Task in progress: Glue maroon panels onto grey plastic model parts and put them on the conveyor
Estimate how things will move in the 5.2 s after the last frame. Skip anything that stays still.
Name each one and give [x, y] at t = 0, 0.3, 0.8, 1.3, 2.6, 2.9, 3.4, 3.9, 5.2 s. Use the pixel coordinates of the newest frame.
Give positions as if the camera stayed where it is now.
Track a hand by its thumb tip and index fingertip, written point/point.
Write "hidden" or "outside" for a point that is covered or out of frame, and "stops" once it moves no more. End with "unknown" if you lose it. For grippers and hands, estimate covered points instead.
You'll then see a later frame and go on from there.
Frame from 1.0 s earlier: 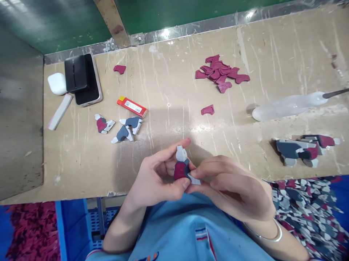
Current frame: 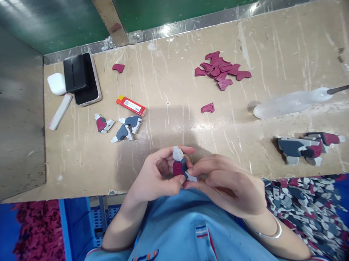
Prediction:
grey model part with maroon panel: [180, 166] [187, 162] [193, 162] [193, 165] [250, 157] [251, 158] [266, 149] [265, 142] hidden
bunch of grey and maroon model parts: [308, 146] [308, 146] [308, 146] [308, 146] [322, 143] [318, 143] [329, 145] [319, 142] hidden
left hand: [197, 181]/[196, 156] [196, 174]/[189, 154] [193, 171]/[186, 152] [199, 201]/[179, 149] [261, 166]/[252, 161] [254, 167]/[261, 161] [258, 155]/[282, 144] [211, 117]/[229, 110] unknown
right hand: [185, 182]/[207, 198] [189, 175]/[209, 189] [190, 166]/[194, 162] [197, 176]/[192, 161] [320, 154]/[313, 149] [317, 147]/[306, 147] outside/[341, 136] [315, 150]/[319, 128] outside

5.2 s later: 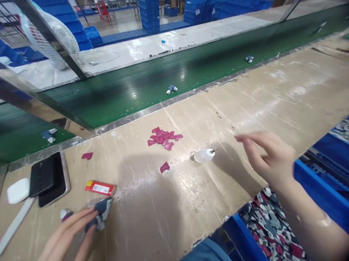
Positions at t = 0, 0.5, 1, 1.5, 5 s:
grey plastic model part: [172, 89] [164, 93] [175, 259] outside [132, 233]
right hand: [241, 138]/[233, 140] [157, 94]/[157, 89] [194, 223]/[188, 204] [149, 257]/[153, 245] unknown

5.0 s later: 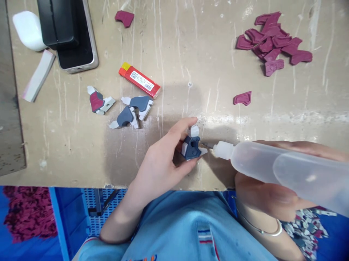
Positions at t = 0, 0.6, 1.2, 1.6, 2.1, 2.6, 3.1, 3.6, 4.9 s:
grey plastic model part: [192, 146] [191, 146] [187, 146] [188, 146] [189, 146] [189, 145] [189, 146] [194, 155] [206, 162]
translucent glue bottle: hidden [317, 156] outside stops
maroon panel: [242, 99] [242, 99] [242, 99] [240, 102] [239, 121] [199, 150] [197, 150] [196, 158] hidden
left hand: [193, 157]/[198, 120] [194, 156]/[197, 122] [190, 155]/[191, 127] [191, 156]/[190, 126] [195, 156]/[193, 125] [192, 156]/[192, 123] [192, 157]/[190, 123] [202, 172]/[190, 127] [203, 169]/[198, 156]

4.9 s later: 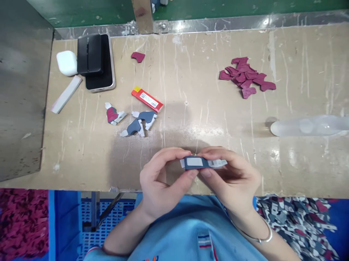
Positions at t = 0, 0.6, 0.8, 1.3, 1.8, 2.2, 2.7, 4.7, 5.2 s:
grey plastic model part: [200, 162] [197, 174] [204, 175] [200, 176] [298, 164] [312, 147] stops
grey plastic model part: [147, 117] [147, 117] [147, 117] [147, 117] [147, 117] [145, 128] [180, 158] [183, 152] [183, 152]
maroon panel: hidden [196, 172] [201, 169] [197, 168] [295, 158] [320, 146] stops
left hand: [197, 169]/[192, 157] [204, 189]/[197, 158] [203, 194]/[195, 169] [182, 170]/[198, 177] [175, 143]/[167, 117] [146, 131]/[149, 128] [179, 166]/[179, 140] [178, 164]/[189, 134] [180, 162]/[189, 133]
right hand: [194, 165]/[202, 160] [195, 185]/[194, 166] [198, 194]/[198, 162] [203, 183]/[200, 174] [275, 177]/[277, 158] outside/[342, 158] [320, 125]/[287, 126] unknown

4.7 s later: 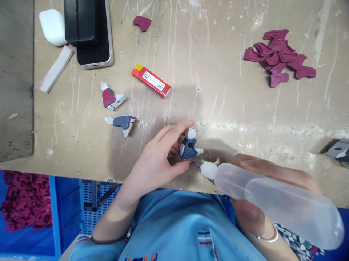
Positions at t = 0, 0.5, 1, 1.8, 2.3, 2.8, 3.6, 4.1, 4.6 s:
grey plastic model part: [189, 147] [189, 147] [189, 147] [186, 153] [188, 153] [187, 154] [185, 147] [178, 149] [177, 150]
grey plastic model part: hidden hidden hidden outside [189, 59] stops
translucent glue bottle: hidden hidden [346, 158] [342, 132] [340, 121] stops
maroon panel: hidden hidden hidden hidden hidden [239, 66] [188, 149] [177, 151] [175, 152]
left hand: [181, 159]/[198, 127] [184, 157]/[198, 125] [183, 157]/[195, 127] [184, 168]/[196, 133] [180, 164]/[198, 134] [182, 163]/[195, 134] [187, 160]/[191, 127] [189, 158]/[185, 125] [186, 162]/[189, 123]

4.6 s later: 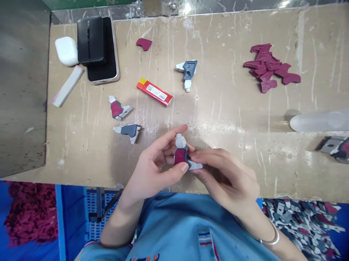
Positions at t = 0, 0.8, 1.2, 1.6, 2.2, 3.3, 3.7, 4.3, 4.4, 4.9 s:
grey plastic model part: [182, 154] [189, 161] [207, 160] [211, 163] [220, 166] [286, 166] [327, 159] stops
grey plastic model part: [188, 72] [188, 72] [188, 72] [188, 72] [188, 72] [188, 72] [192, 96] [199, 135] [197, 141] [193, 153]
translucent glue bottle: [321, 121] [321, 121] [321, 121] [321, 121] [321, 121] [321, 121] [321, 121] [331, 116] [326, 126] [274, 169]
maroon panel: [180, 156] [187, 165] [207, 163] hidden hidden [281, 163] [334, 161] stops
left hand: [191, 164]/[192, 129] [200, 171]/[202, 137] [209, 167]/[200, 154] [211, 170]/[206, 160] [219, 176]/[214, 160] [225, 156]/[227, 132] [191, 79]/[187, 77] [203, 148]/[191, 118] [198, 146]/[195, 124] [187, 163]/[197, 133]
right hand: [193, 165]/[188, 164] [202, 171]/[191, 169] [215, 174]/[218, 148] [203, 166]/[213, 160] [209, 170]/[221, 164] [262, 164]/[281, 158] [335, 185]/outside outside/[337, 108] outside/[318, 122] [235, 173]/[249, 150]

